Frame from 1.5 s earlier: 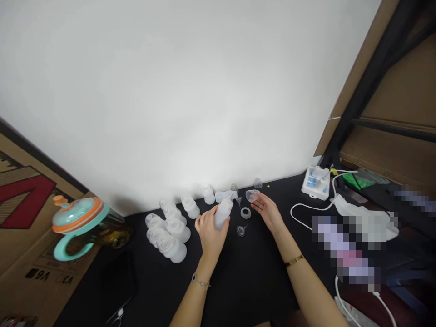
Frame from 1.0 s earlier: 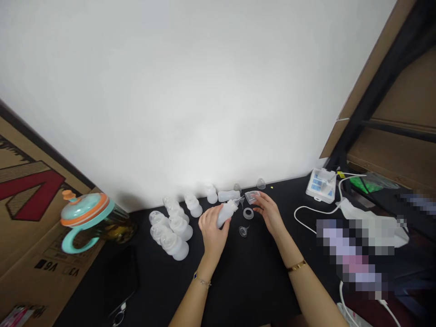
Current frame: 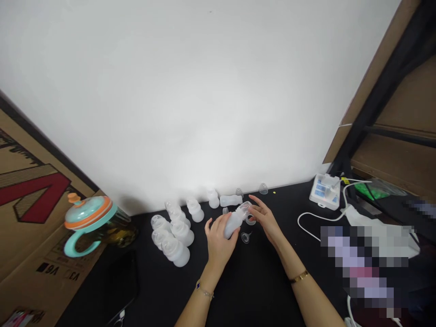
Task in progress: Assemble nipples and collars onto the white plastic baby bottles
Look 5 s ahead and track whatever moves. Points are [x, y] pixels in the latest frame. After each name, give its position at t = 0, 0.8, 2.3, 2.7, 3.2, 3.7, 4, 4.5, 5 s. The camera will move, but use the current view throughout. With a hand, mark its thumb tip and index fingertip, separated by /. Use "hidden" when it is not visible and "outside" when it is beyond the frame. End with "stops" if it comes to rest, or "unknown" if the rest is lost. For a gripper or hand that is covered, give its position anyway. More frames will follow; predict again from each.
white plastic baby bottle: [234, 222] [228, 220] [227, 222] [218, 215] [211, 212] [216, 213] [215, 214] [206, 221] [200, 225]
clear dome bottle cap: [246, 209] [239, 205] [231, 204] [222, 202] [211, 198] [215, 198] [215, 200] [193, 220] [192, 241]
left hand: [235, 226]/[232, 214] [231, 223]/[226, 213] [231, 219]/[228, 214] [223, 216]/[215, 208] [214, 218]/[205, 209] [230, 223]/[227, 219] [232, 223]/[226, 209] [227, 223]/[221, 213] [214, 222]/[210, 211]
right hand: [249, 207]/[248, 196] [237, 220]/[242, 199] [244, 213]/[248, 199] [242, 213]/[245, 197] [249, 210]/[250, 197] [255, 208]/[252, 203] [253, 209]/[251, 203] stops

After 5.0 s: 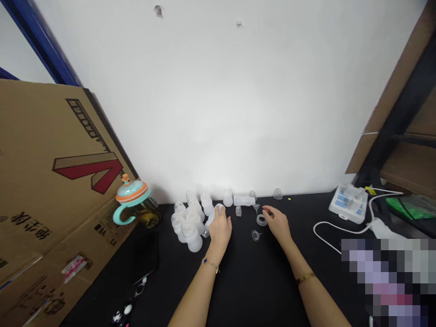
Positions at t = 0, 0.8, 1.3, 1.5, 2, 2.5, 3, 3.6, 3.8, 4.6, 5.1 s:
white plastic baby bottle: [215, 216] [224, 210] [219, 207] [219, 209] [218, 211] [215, 212] stops
clear dome bottle cap: [206, 231] [210, 209] [211, 200] [216, 200] [216, 201] [212, 203] stops
left hand: [227, 217]/[224, 207] [226, 222]/[234, 206] [234, 218]/[233, 208] [236, 220]/[232, 211] [241, 224]/[229, 215] [240, 225]/[228, 218] [239, 225]/[226, 218] [241, 226]/[227, 219] [242, 226]/[228, 219] [252, 228]/[253, 233] [248, 225]/[248, 234]
right hand: [265, 211]/[262, 208] [265, 210]/[262, 208] [264, 211]/[260, 209] [264, 211]/[260, 209] [264, 211]/[260, 209] [264, 212]/[261, 210] [265, 213]/[261, 211] [265, 214]/[261, 212] [264, 213]/[261, 212] [264, 206]/[262, 206] [258, 195]/[251, 190]

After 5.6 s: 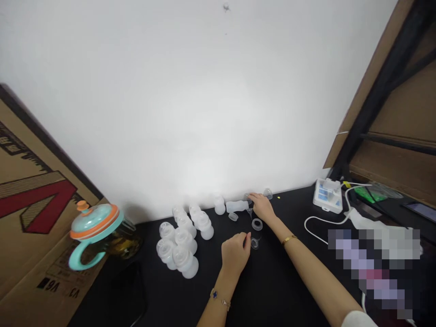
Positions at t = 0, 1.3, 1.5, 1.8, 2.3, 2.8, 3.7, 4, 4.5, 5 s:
clear silicone nipple: [250, 212] [250, 212] [250, 213] [252, 214] [254, 212] [255, 213] [259, 213] [261, 210] [253, 216] [248, 217]
clear dome bottle cap: [268, 193] [271, 202] [272, 206] stops
left hand: [246, 234]/[246, 243] [245, 234]/[245, 242] [244, 234]/[244, 241] [246, 235]/[247, 243] [249, 236]/[249, 244] [247, 235]/[247, 244] [247, 235]/[247, 243] [246, 235]/[246, 242] [246, 235]/[246, 241] [242, 233]/[249, 225]
right hand: [255, 203]/[246, 198] [255, 203]/[250, 202] [252, 212]/[247, 208] [255, 215]/[250, 210] [257, 213]/[252, 211] [259, 214]/[256, 209] [261, 212]/[262, 214] [261, 209]/[261, 214] [258, 229]/[253, 214] [247, 231]/[247, 217]

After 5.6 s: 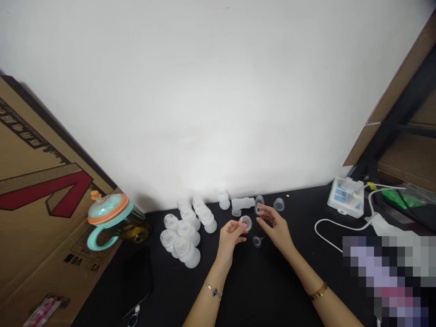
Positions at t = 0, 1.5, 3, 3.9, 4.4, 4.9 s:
clear silicone nipple: [259, 210] [253, 214] [244, 223] [245, 226] stops
left hand: [246, 223]/[242, 227] [236, 216]/[241, 221] [239, 219]/[242, 222] [241, 221]/[244, 221] [244, 222]/[247, 221] [247, 223]/[248, 219]
right hand: [258, 217]/[260, 210] [257, 216]/[254, 215] [249, 228]/[246, 221] stops

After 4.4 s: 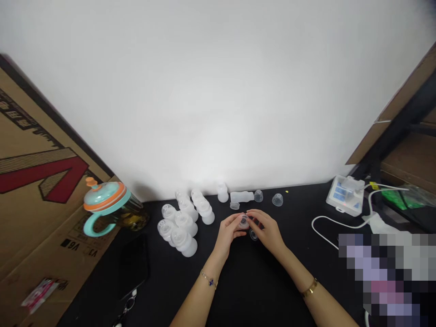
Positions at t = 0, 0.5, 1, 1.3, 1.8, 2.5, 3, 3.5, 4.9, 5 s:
left hand: [243, 215]/[245, 215] [245, 217]/[246, 213] [246, 220]/[246, 215] [245, 219]/[247, 217] [245, 219]/[247, 221] [243, 221]/[247, 222] [238, 215]/[237, 212] [244, 218]/[243, 217] [245, 218]/[246, 217] [245, 218]/[246, 218]
right hand: [249, 219]/[245, 216] [248, 219]/[244, 217] [247, 219]/[243, 215] [247, 220]/[243, 216] [247, 222]/[243, 219] [247, 223]/[243, 219] [242, 225]/[242, 222] [249, 217]/[246, 212] stops

